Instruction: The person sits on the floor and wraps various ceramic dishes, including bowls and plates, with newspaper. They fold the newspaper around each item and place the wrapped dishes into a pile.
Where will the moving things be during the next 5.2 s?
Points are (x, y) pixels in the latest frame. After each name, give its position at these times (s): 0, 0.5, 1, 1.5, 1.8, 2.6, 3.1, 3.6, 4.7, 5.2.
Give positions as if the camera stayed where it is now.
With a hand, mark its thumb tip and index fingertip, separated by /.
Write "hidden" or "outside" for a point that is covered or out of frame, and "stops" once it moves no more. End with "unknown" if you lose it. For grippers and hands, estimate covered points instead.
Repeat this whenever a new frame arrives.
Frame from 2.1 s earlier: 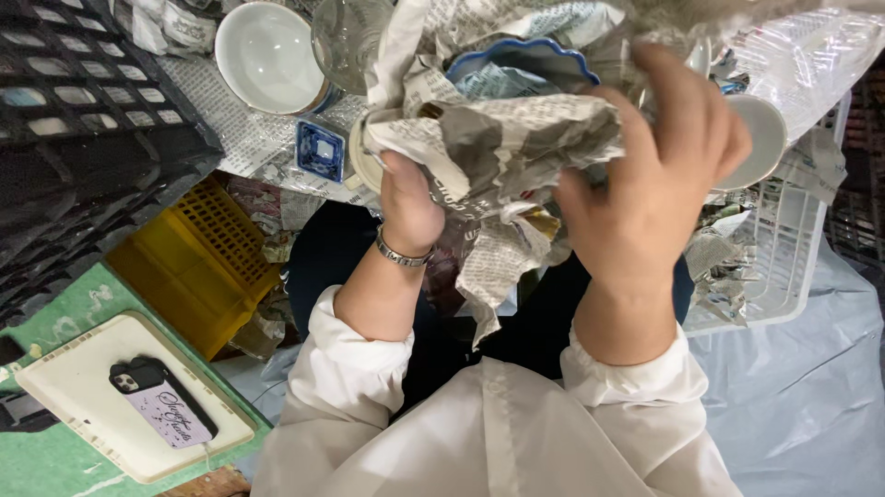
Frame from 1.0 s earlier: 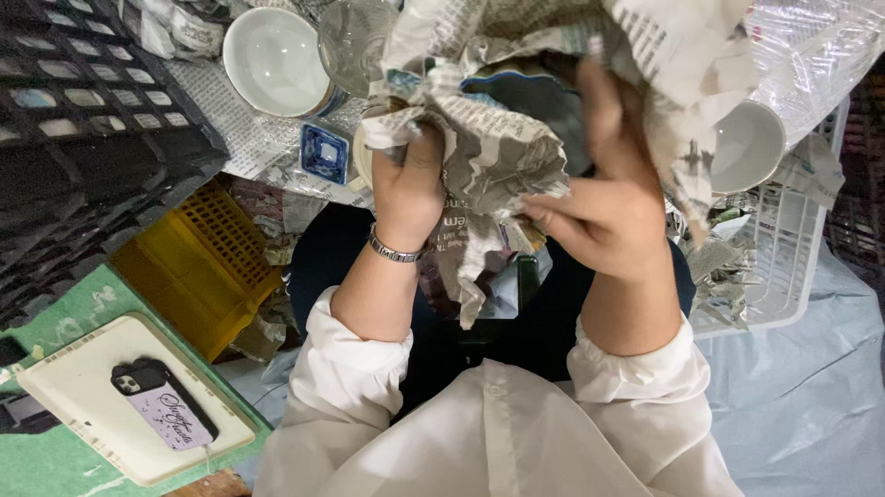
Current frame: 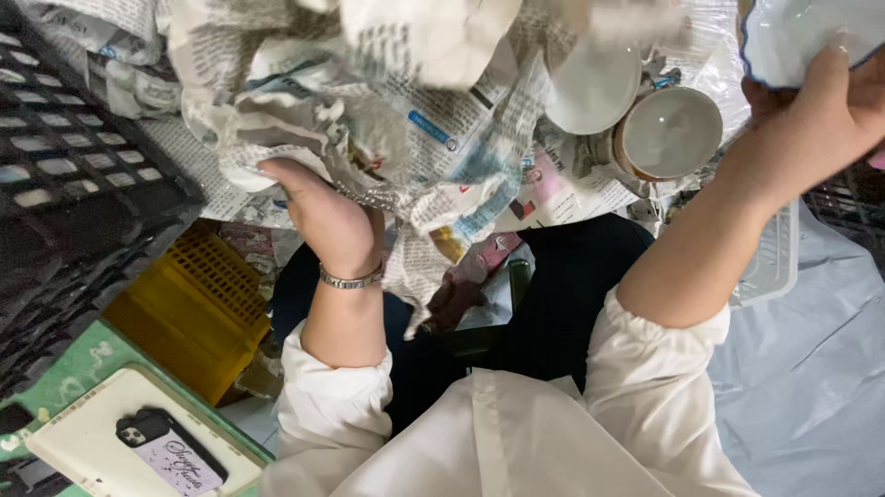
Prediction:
blue-rimmed scalloped bowl: (813, 30) (738, 31) (712, 41) hidden hidden hidden hidden hidden hidden hidden
large crumpled newspaper sheet: (387, 104) (404, 91) (403, 99) (583, 229) (622, 314) (573, 367) (569, 342) (536, 330) (525, 347) (500, 344)
newspaper piece with red headline and yellow photo: hidden hidden hidden hidden (626, 373) (589, 415) (598, 382) (568, 365) (530, 332) (507, 371)
left hand: (263, 164)/(281, 116) (276, 164)/(295, 127) (270, 165)/(284, 120) (474, 266)/(467, 233) (562, 368)/(538, 315) (522, 439)/(558, 401) (547, 371)/(532, 316) (509, 340)/(500, 308) (506, 379)/(505, 333) (494, 439)/(476, 437)
right hand: (824, 57)/(862, 26) (769, 54)/(825, 5) (741, 65)/(794, 14) (619, 329)/(712, 270) (660, 344)/(716, 293) (618, 357)/(635, 340) (667, 314)/(677, 318) (613, 334)/(624, 327) (552, 373)/(551, 322) (548, 356)/(573, 286)

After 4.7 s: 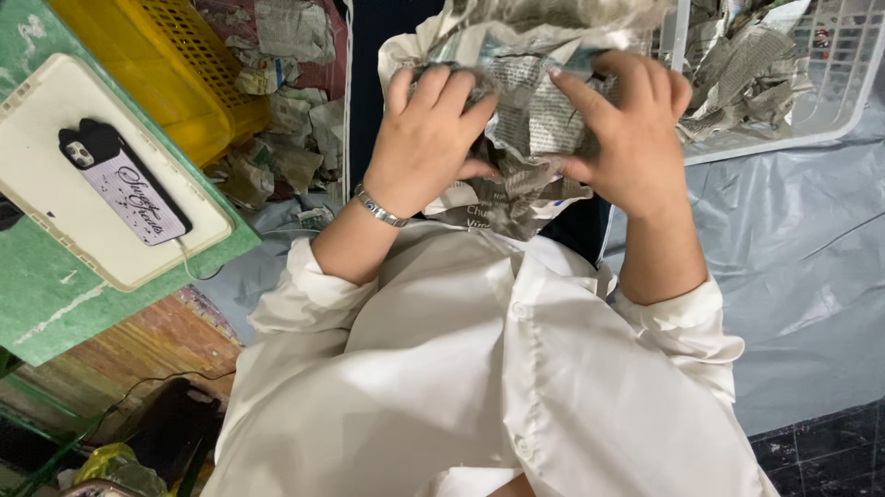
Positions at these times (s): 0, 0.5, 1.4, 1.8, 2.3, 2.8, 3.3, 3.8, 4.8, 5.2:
large crumpled newspaper sheet: (519, 124) (488, 105) (522, 140) (514, 157) (496, 188) (509, 174) (507, 163) (499, 188) (496, 193) (506, 174)
newspaper piece with red headline and yellow photo: (528, 104) (490, 146) (523, 107) (521, 126) (510, 137) (508, 147) (491, 128) (476, 139) (480, 144) (483, 122)
left hand: (487, 171)/(497, 97) (459, 225)/(439, 221) (512, 147)/(527, 35) (541, 162)/(562, 51) (541, 157)/(568, 58) (521, 204)/(544, 129) (398, 194)/(437, 170) (426, 181)/(429, 157) (434, 177)/(348, 96) (523, 187)/(532, 116)
right hand: (543, 167)/(558, 82) (543, 141)/(599, 26) (601, 187)/(610, 137) (568, 226)/(554, 208) (485, 274)/(425, 269) (600, 192)/(563, 166) (609, 175)/(593, 160) (602, 161)/(591, 131) (584, 141)/(595, 134) (591, 123)/(601, 119)

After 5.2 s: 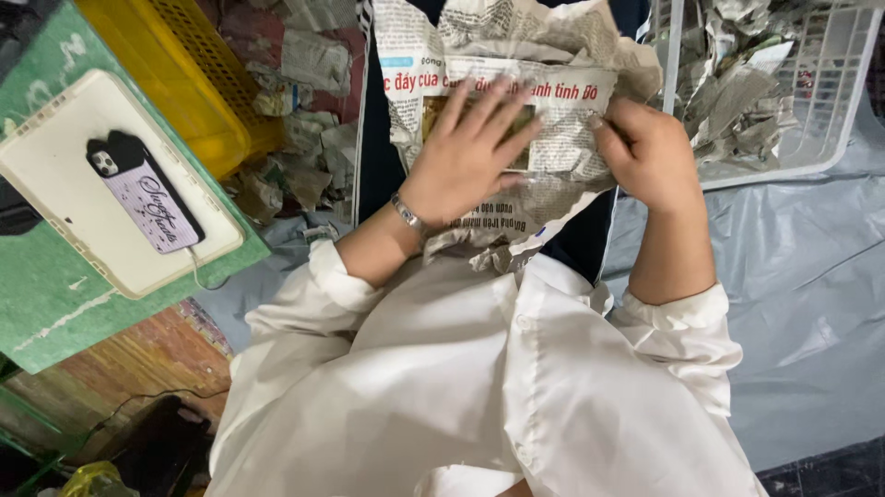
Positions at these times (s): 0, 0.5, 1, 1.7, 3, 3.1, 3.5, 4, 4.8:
large crumpled newspaper sheet: (512, 173) (529, 151) (524, 142) (515, 122) (524, 149) (521, 155) (521, 148) (513, 169) (403, 62)
newspaper piece with red headline and yellow photo: (491, 121) (512, 92) (511, 90) (467, 61) (479, 62) (482, 69) (482, 64) (500, 80) (652, 80)
left hand: (528, 185)/(538, 116) (526, 142)/(529, 71) (525, 156)/(528, 71) (506, 141)/(497, 72) (508, 119)/(514, 55) (504, 97)/(525, 58) (506, 130)/(518, 96) (482, 120)/(481, 113) (535, 65)/(553, 65)
right hand: (594, 125)/(604, 122) (628, 97)/(631, 76) (632, 143)/(662, 114) (513, 211)/(536, 198) (580, 166)/(589, 160) (581, 165)/(587, 179) (613, 147)/(625, 132) (614, 162)/(688, 104) (642, 129)/(648, 105)

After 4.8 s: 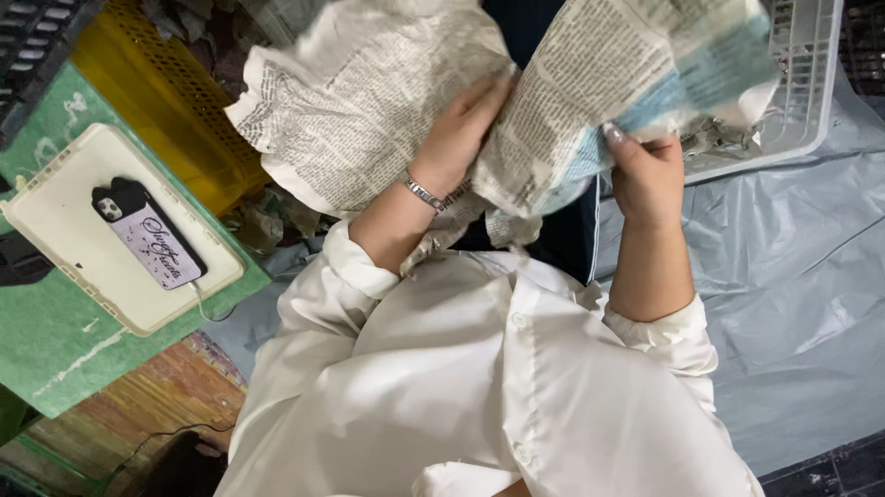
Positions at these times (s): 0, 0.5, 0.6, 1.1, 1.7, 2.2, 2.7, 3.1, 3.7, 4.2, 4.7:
large crumpled newspaper sheet: (371, 104) (368, 81) stops
newspaper piece with red headline and yellow photo: (615, 90) (549, 136) (549, 139) (549, 134) (559, 134) (560, 140) (558, 132) (553, 133) (558, 116) (567, 101) (564, 81)
left hand: (500, 88)/(520, 85) (532, 141)/(514, 76) (531, 143)/(505, 61) (533, 123)/(478, 57) (535, 142)/(574, 102) (559, 181)/(568, 77) (552, 202)/(593, 105) (529, 215)/(573, 130) (543, 171)/(540, 109) (538, 140)/(528, 125) (518, 101)/(519, 91)
right hand: (613, 137)/(615, 113) (594, 149)/(623, 80) (595, 153)/(618, 86) (573, 149)/(602, 103) (613, 130)/(616, 119) (603, 227)/(609, 214) (576, 226)/(562, 223) (586, 197)/(576, 188) (608, 137)/(615, 139) (622, 87)/(616, 89) (618, 60)/(623, 60)

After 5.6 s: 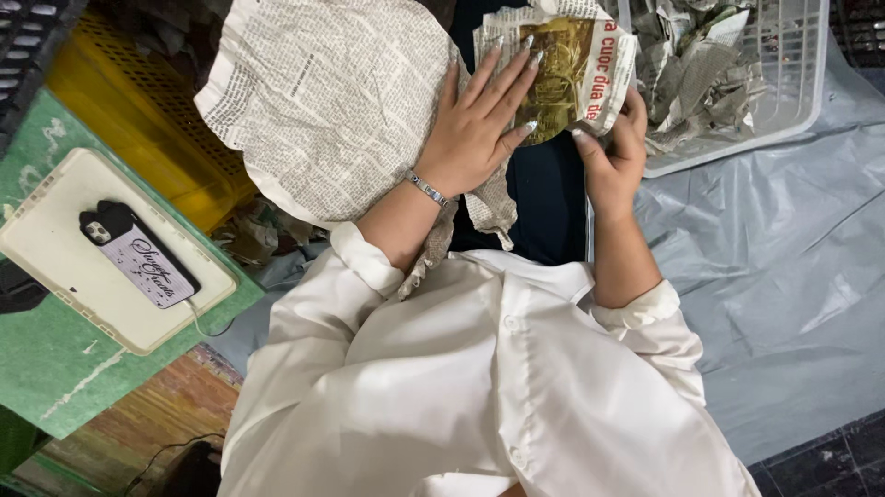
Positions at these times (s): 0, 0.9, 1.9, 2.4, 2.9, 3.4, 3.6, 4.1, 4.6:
newspaper piece with red headline and yellow photo: (556, 76) (550, 68) (550, 106) (559, 116) (559, 104) (562, 106) (562, 102) (560, 100) (554, 98)
small torn blue newspaper scrap: hidden hidden hidden (593, 66) (627, 29) (702, 40) (724, 43) hidden hidden
left hand: (528, 131)/(531, 69) (528, 142)/(533, 78) (542, 146)/(543, 62) (542, 147)/(560, 88) (542, 145)/(558, 100) (543, 150)/(560, 105) (540, 151)/(559, 103) (541, 147)/(556, 87) (547, 123)/(537, 50)
right hand: (577, 136)/(589, 111) (514, 113)/(510, 93) (599, 71)/(612, 39) (598, 96)/(609, 86) (621, 10)/(639, 43) outside (745, 44)/(713, 36) (654, 108)/(647, 92) (600, 111)/(586, 101)

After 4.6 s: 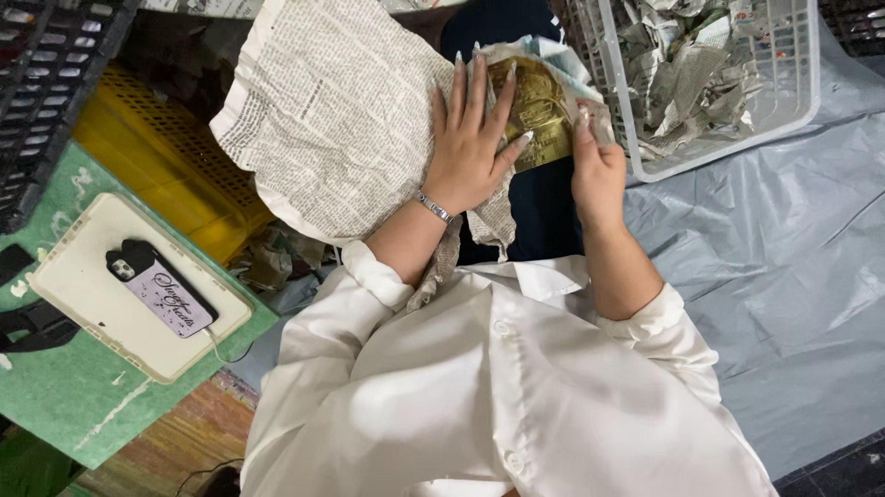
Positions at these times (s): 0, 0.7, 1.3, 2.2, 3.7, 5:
newspaper piece with red headline and yellow photo: (536, 113) (510, 199) (519, 165) (496, 71) outside hidden
left hand: (531, 138)/(514, 70) (516, 112)/(461, 40) (486, 162)/(499, 99) (443, 92)/(446, 76) outside (340, 49)/(366, 37)
right hand: (583, 123)/(570, 113) (541, 226)/(510, 218) (529, 151)/(573, 132) (546, 60)/(562, 46) outside (435, 35)/outside

